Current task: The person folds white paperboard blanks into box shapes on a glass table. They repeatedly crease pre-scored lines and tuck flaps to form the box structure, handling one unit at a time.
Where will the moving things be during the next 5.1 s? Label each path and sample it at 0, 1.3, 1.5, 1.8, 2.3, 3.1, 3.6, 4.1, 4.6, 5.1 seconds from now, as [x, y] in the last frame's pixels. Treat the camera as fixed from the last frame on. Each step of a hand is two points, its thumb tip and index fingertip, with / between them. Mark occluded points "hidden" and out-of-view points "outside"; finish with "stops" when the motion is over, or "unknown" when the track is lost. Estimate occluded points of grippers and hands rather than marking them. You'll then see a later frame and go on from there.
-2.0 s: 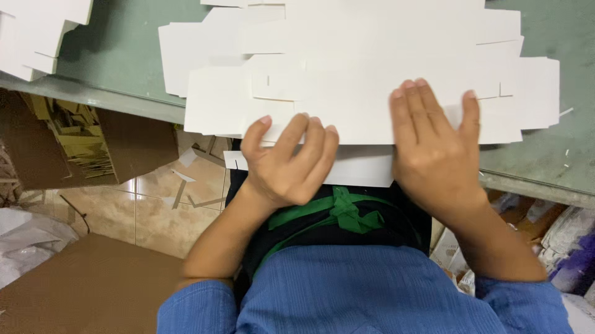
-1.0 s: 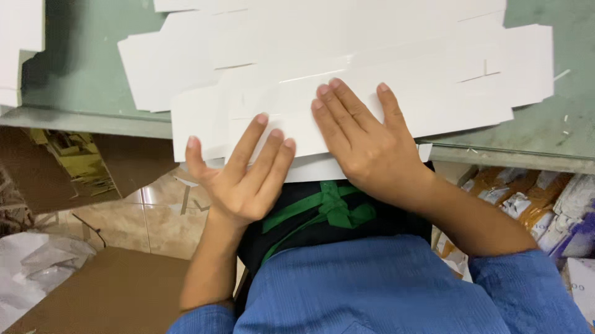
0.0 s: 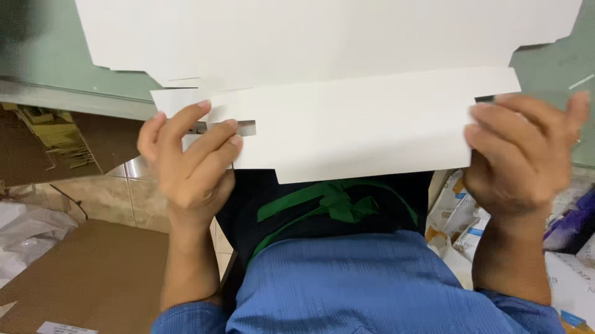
white die-cut paperboard box blank: [344, 56] [346, 39] [347, 28] [315, 36] [404, 3] [363, 8] [341, 5] [287, 23] [282, 7] outside
left hand: [214, 141]/[237, 145] [271, 92]/[290, 28] [274, 90]/[295, 12] [284, 96]/[307, 29] [291, 98]/[277, 31] [288, 103]/[279, 25] [291, 102]/[285, 17] [295, 104]/[274, 17] [272, 117]/[252, 33] [274, 114]/[254, 35]
right hand: [475, 120]/[467, 133] [426, 90]/[436, 44] [410, 86]/outside [348, 99]/outside [297, 108]/[279, 5] unknown

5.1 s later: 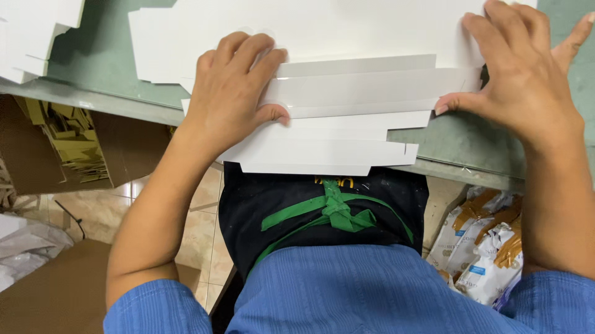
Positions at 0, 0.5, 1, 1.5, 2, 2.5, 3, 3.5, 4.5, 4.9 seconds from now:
white die-cut paperboard box blank: [358, 32] [350, 49] [353, 57] [354, 38] [344, 28] [333, 30] [344, 25] [338, 30] [359, 32] [363, 36]
left hand: [290, 123]/[280, 57] [287, 124]/[287, 135] [319, 124]/[316, 127] [304, 105]/[334, 66] [295, 120]/[298, 53] [294, 119]/[296, 57] [297, 126]/[290, 58] [332, 124]/[327, 49] [335, 125]/[338, 47] [338, 123]/[339, 45]
right hand: [434, 111]/[469, 22] [413, 115]/[401, 116] [401, 126]/[392, 124] [400, 114]/[411, 82] [338, 126]/[339, 46] [331, 129]/[318, 55] [342, 131]/[313, 29] [355, 129]/[346, 44] [392, 125]/[387, 39] [408, 121]/[422, 54]

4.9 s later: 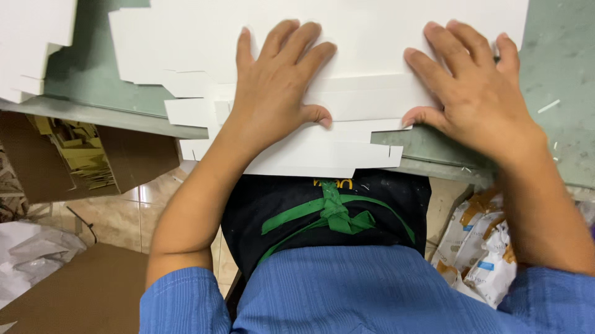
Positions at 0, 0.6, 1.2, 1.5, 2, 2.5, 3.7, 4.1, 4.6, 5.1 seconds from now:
white die-cut paperboard box blank: [353, 37] [323, 36] [338, 36] [330, 39] [328, 42] [338, 42] [323, 50] [322, 51] [322, 49] [325, 47]
left hand: [332, 126]/[329, 48] [291, 105]/[307, 76] [289, 106]/[285, 117] [280, 119]/[286, 122] [328, 101]/[342, 91] [351, 116]/[348, 129] [295, 128]/[304, 129] [294, 129]/[301, 114] [295, 140]/[301, 121] [308, 152]/[300, 120]
right hand: [403, 121]/[414, 53] [358, 96]/[358, 83] [348, 94]/[361, 111] [351, 99]/[355, 113] [374, 137]/[390, 88] [377, 129]/[392, 112] [373, 160]/[399, 123] [331, 145]/[352, 99] [314, 155]/[333, 112] [305, 165]/[315, 112]

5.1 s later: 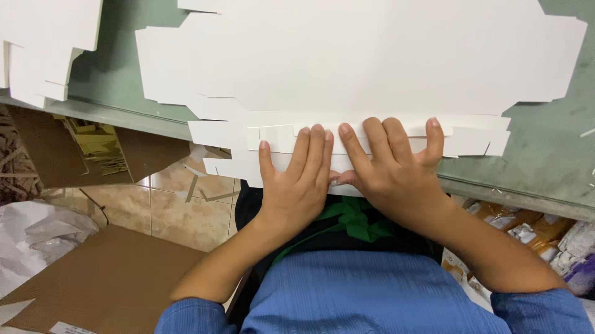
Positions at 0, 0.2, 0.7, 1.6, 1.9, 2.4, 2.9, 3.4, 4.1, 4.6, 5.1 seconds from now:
white die-cut paperboard box blank: [363, 60] [364, 61] [361, 67] [378, 80] [378, 79] [378, 78] [358, 76] [359, 80] [359, 74] [393, 79] [359, 13]
left hand: [336, 167]/[329, 134] [332, 168]/[329, 138] [333, 166]/[330, 134] [344, 174]/[330, 136] [339, 170]/[331, 137] [313, 155]/[312, 150] [287, 173]/[297, 162] [291, 167]/[300, 155] [296, 161]/[306, 141] [279, 172]/[303, 165] [308, 103]/[293, 91]
right hand: [334, 182]/[346, 127] [336, 175]/[348, 133] [338, 175]/[352, 131] [383, 186]/[410, 134] [410, 186]/[450, 136] [439, 156]/[442, 148] [443, 184]/[438, 162] [438, 176]/[444, 144] [446, 167]/[441, 163] [505, 187]/[499, 164] [439, 109]/[438, 105]

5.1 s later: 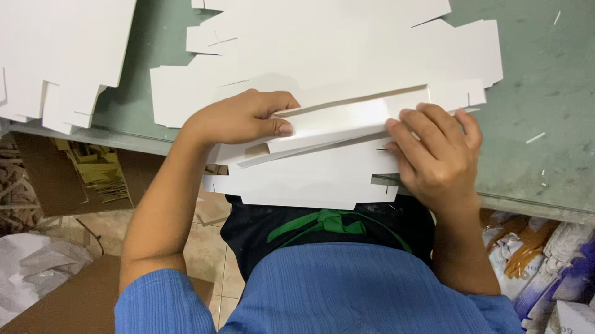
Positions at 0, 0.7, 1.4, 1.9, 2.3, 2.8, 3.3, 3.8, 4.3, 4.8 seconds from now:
white die-cut paperboard box blank: [325, 60] [323, 94] [321, 97] [311, 98] [315, 96] [318, 95] [323, 98] [320, 98] [323, 102] [324, 108]
left hand: [291, 129]/[279, 120] [314, 155]/[321, 145] [329, 167]/[328, 155] [326, 163]/[324, 152] [328, 159]/[336, 145] [333, 148]/[338, 160] [349, 150]/[347, 147] [339, 152]/[346, 150] [347, 160]/[347, 155] [283, 181]/[265, 174]
right hand: [393, 130]/[392, 127] [367, 154]/[375, 140] [411, 164]/[436, 141] [404, 165]/[438, 124] [405, 161]/[430, 122] [403, 154]/[417, 123] [437, 165]/[447, 167] [403, 152]/[410, 144] [389, 157]/[432, 123] [370, 164]/[350, 155]

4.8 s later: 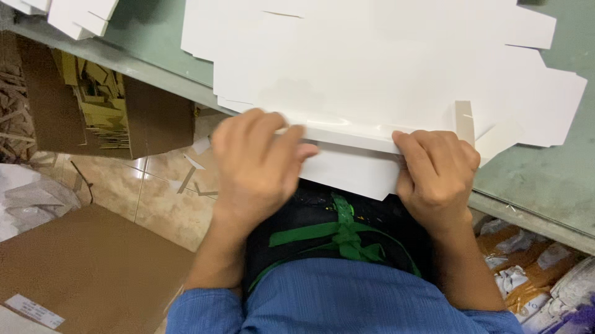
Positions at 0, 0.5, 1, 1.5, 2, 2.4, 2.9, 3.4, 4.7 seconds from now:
white die-cut paperboard box blank: [390, 65] [390, 63] [392, 61] [393, 60] [390, 64] [381, 61] [389, 70] [387, 73] [381, 87]
left hand: [323, 142]/[301, 132] [294, 143]/[257, 126] [288, 139]/[295, 98] [295, 126]/[322, 121] [295, 128]/[325, 124] [253, 133]/[247, 124] [297, 144]/[291, 116] [372, 164]/[381, 155] [386, 155]/[395, 170]
right hand: [420, 150]/[399, 134] [417, 146]/[394, 139] [412, 147]/[389, 141] [411, 143]/[392, 136] [419, 147]/[393, 136] [411, 133]/[402, 130] [409, 143]/[398, 142] [413, 178]/[417, 165] outside

